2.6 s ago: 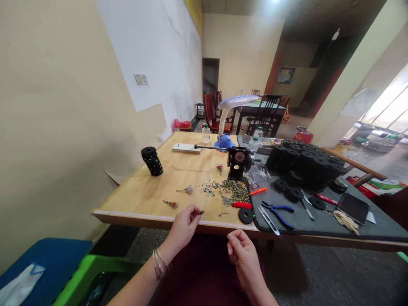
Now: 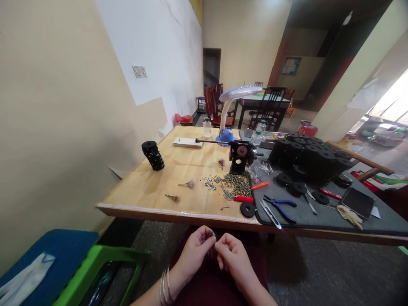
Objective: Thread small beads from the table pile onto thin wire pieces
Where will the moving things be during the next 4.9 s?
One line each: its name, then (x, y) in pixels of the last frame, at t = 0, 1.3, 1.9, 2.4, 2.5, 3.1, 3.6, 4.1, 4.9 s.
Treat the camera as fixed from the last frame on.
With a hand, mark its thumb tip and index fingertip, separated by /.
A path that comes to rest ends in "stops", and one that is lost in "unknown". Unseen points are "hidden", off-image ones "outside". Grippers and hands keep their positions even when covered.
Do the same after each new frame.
white-stemmed wire bundle with dark beads: (213, 244) (215, 243) (214, 246) (213, 242) (213, 242) (204, 228) (204, 237) (200, 232) hidden
left hand: (218, 237)/(213, 239) (219, 242)/(216, 247) (218, 246)/(217, 247) (216, 241)/(216, 244) (218, 241)/(218, 244) (211, 229)/(212, 230) (213, 241)/(217, 238) (215, 230)/(213, 236) (218, 244)/(217, 246)
right hand: (214, 240)/(221, 250) (220, 234)/(223, 242) (224, 231)/(228, 240) (223, 232)/(228, 241) (222, 233)/(226, 242) (222, 247)/(226, 252) (223, 241)/(226, 247) (221, 246)/(222, 252) (215, 245)/(215, 245)

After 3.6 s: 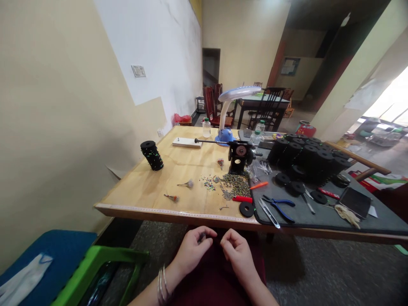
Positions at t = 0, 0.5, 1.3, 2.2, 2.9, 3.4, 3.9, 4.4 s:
white-stemmed wire bundle with dark beads: (203, 237) (199, 232) hidden (213, 245) stops
left hand: (212, 241)/(216, 238) (214, 230)/(212, 236) (218, 243)/(216, 246) (218, 237)/(213, 238) (221, 239)/(214, 243) (221, 239)/(217, 238) (218, 236)/(214, 239) (217, 237)/(214, 240)
right hand: (222, 240)/(225, 247) (220, 245)/(221, 252) (214, 245)/(214, 245) (222, 231)/(225, 239) (218, 233)/(220, 241) (219, 233)/(222, 240) (217, 237)/(222, 247) (217, 243)/(219, 250)

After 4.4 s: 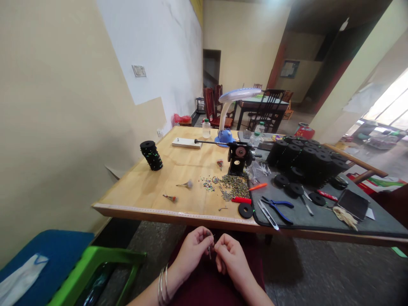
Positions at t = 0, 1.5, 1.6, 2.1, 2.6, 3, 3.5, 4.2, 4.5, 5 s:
white-stemmed wire bundle with dark beads: (210, 247) (211, 247) (211, 246) (210, 246) (207, 243) (204, 233) (200, 239) (200, 233) (204, 237) hidden
left hand: (215, 238)/(212, 241) (219, 246)/(214, 245) (219, 251)/(214, 246) (217, 247)/(215, 249) (217, 242)/(217, 247) (212, 234)/(213, 234) (208, 231)/(210, 230) (213, 230)/(211, 237) (213, 235)/(213, 242) (207, 223)/(208, 229)
right hand: (215, 244)/(217, 251) (221, 231)/(221, 239) (221, 231)/(221, 239) (221, 231)/(222, 239) (219, 233)/(219, 240) (213, 246)/(218, 249) (220, 234)/(223, 241) (223, 230)/(219, 224) (216, 235)/(213, 229) (214, 237)/(219, 246)

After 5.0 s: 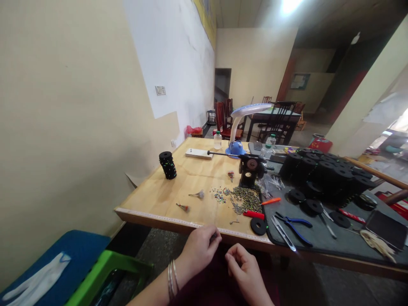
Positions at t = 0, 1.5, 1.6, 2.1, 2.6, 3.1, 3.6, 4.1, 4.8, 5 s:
wire bundle with pale grey beads: (198, 195) (223, 251) (224, 251) (222, 252) (216, 247) (216, 248) (217, 249) (219, 253) stops
left hand: (218, 237)/(219, 243) (230, 261)/(228, 259) (231, 260)/(229, 260) (234, 261)/(228, 261) (228, 249)/(221, 254) (227, 251)/(222, 254) (229, 253)/(225, 258) (232, 257)/(226, 261) (231, 258)/(225, 264) (230, 260)/(226, 263)
right hand: (226, 252)/(230, 263) (232, 248)/(233, 258) (232, 248)/(233, 257) (233, 248)/(234, 257) (229, 250)/(232, 262) (227, 251)/(229, 265) (228, 249)/(230, 262) (229, 249)/(230, 257) (234, 245)/(235, 254) (235, 244)/(236, 253)

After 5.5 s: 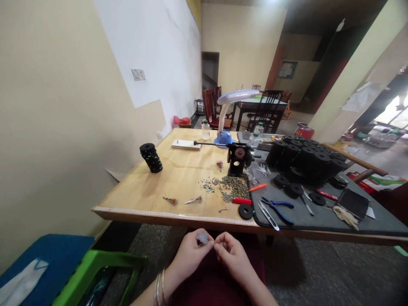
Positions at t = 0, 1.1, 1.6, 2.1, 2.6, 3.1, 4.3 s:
wire bundle with pale grey beads: (202, 238) (193, 235) (196, 228) (199, 222) (205, 209) hidden (203, 204)
left hand: (216, 241)/(213, 246) (210, 238)/(204, 245) unknown
right hand: (213, 243)/(216, 248) (231, 228)/(224, 224) (219, 245)/(215, 237) (223, 237)/(228, 244) (240, 227)/(240, 234) (242, 228)/(242, 235) (237, 227)/(239, 236)

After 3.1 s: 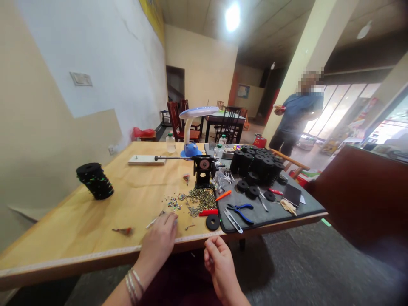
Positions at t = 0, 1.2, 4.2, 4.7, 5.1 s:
purple banknote: hidden hidden (290, 199) (269, 205) (274, 205)
left hand: (175, 225)/(179, 221) (205, 217)/(208, 217) (281, 192)/(283, 193) (264, 202)/(266, 201) (274, 204)/(266, 198)

